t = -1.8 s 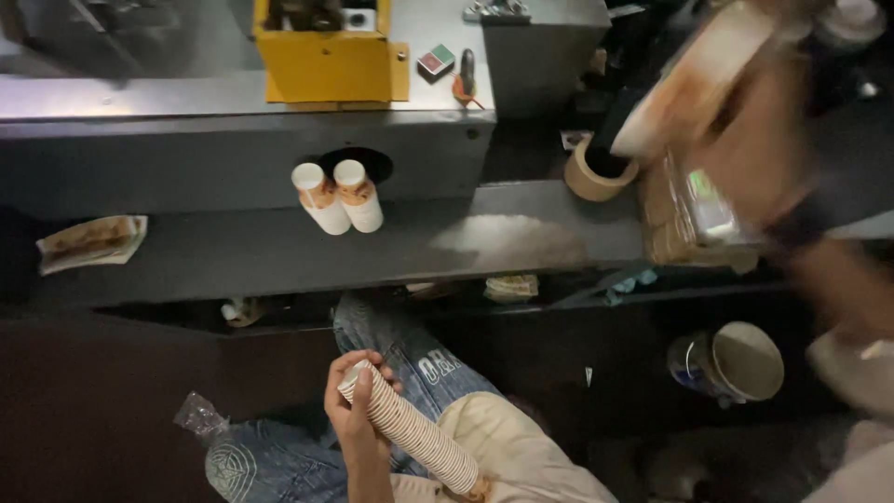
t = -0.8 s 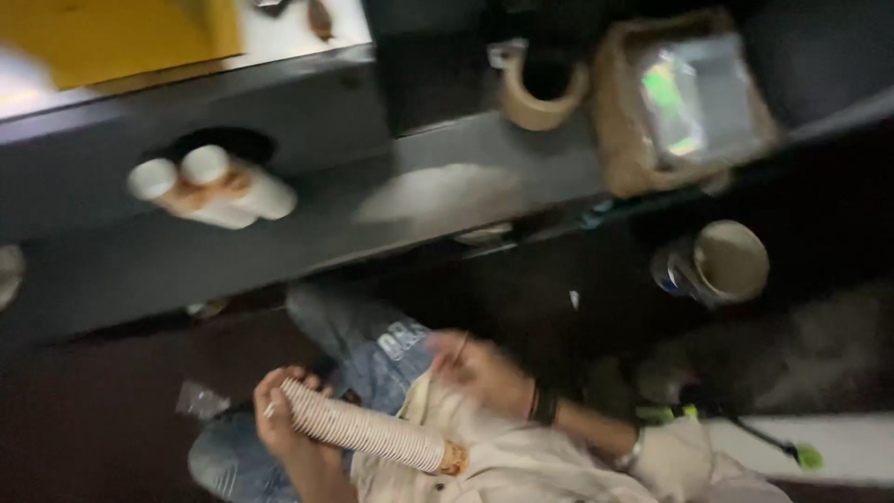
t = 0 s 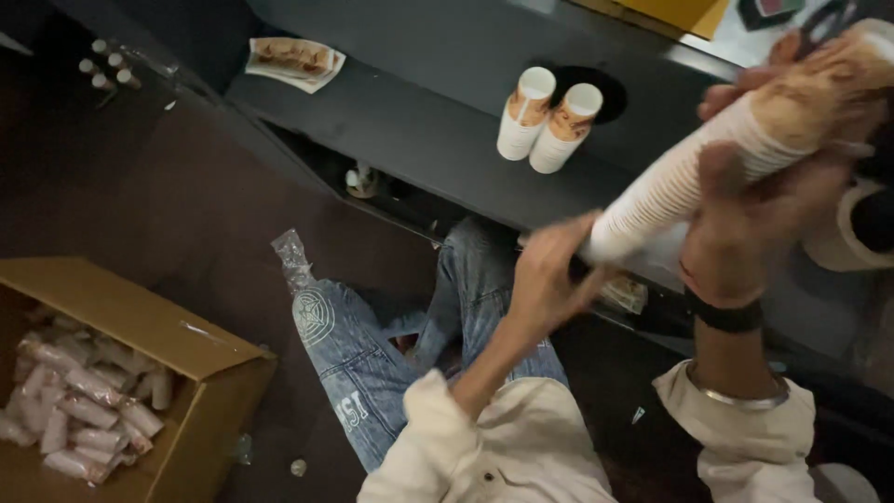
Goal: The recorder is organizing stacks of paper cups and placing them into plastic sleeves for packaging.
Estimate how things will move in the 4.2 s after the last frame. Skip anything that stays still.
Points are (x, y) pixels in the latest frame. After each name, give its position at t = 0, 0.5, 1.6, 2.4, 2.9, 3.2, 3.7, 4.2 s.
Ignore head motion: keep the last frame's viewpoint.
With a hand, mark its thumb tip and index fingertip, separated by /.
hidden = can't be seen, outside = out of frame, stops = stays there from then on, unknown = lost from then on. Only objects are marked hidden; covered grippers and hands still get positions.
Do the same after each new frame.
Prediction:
tall stack of paper cups: (729, 154) (662, 115) (656, 170) (647, 169) (641, 178) stops
short stack of paper cups: hidden hidden hidden (694, 117) (729, 179) (758, 170) stops
left hand: (611, 270)/(591, 216) (596, 188)/(561, 150) (582, 222)/(578, 200) (602, 269)/(602, 234) (599, 261)/(605, 232) (607, 264)/(613, 233) (603, 262)/(610, 228) (615, 263)/(613, 234)
right hand: (697, 156)/(783, 98) (581, 169)/(614, 144) (633, 175)/(679, 141) (683, 161)/(724, 119) (725, 208)/(774, 184) (849, 276)/outside unknown

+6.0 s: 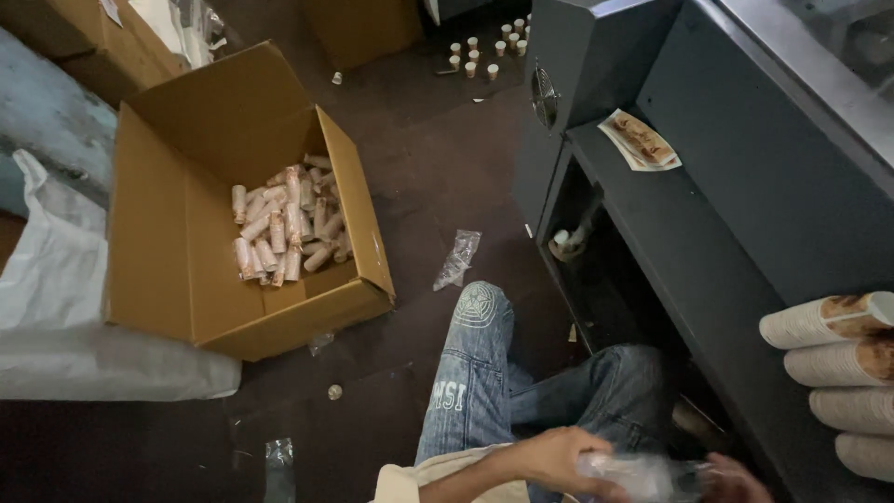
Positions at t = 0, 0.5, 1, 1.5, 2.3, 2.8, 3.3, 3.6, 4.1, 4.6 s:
tall stack of paper cups: (869, 454) (869, 454) (869, 454) (869, 454) outside (543, 500) hidden hidden hidden hidden
bundle of clear plastic sleeves: (640, 475) (593, 419) (607, 442) (804, 450) (602, 434) (551, 420) (469, 401) (602, 433) (578, 397) (599, 436)
left hand: (614, 496)/(608, 470) (634, 435)/(631, 441) (632, 475)/(624, 471) outside (615, 486)/(608, 480) (563, 463)/(568, 441) (483, 410)/(486, 379) (590, 439)/(609, 377) (597, 416)/(589, 423) (612, 450)/(621, 446)
right hand: (732, 462)/(718, 447) (644, 447)/(632, 425) (634, 481)/(620, 483) outside outside (612, 459)/(604, 434) (622, 435)/(619, 414) (608, 433)/(606, 425) (642, 444)/(631, 446) (623, 456)/(622, 437)

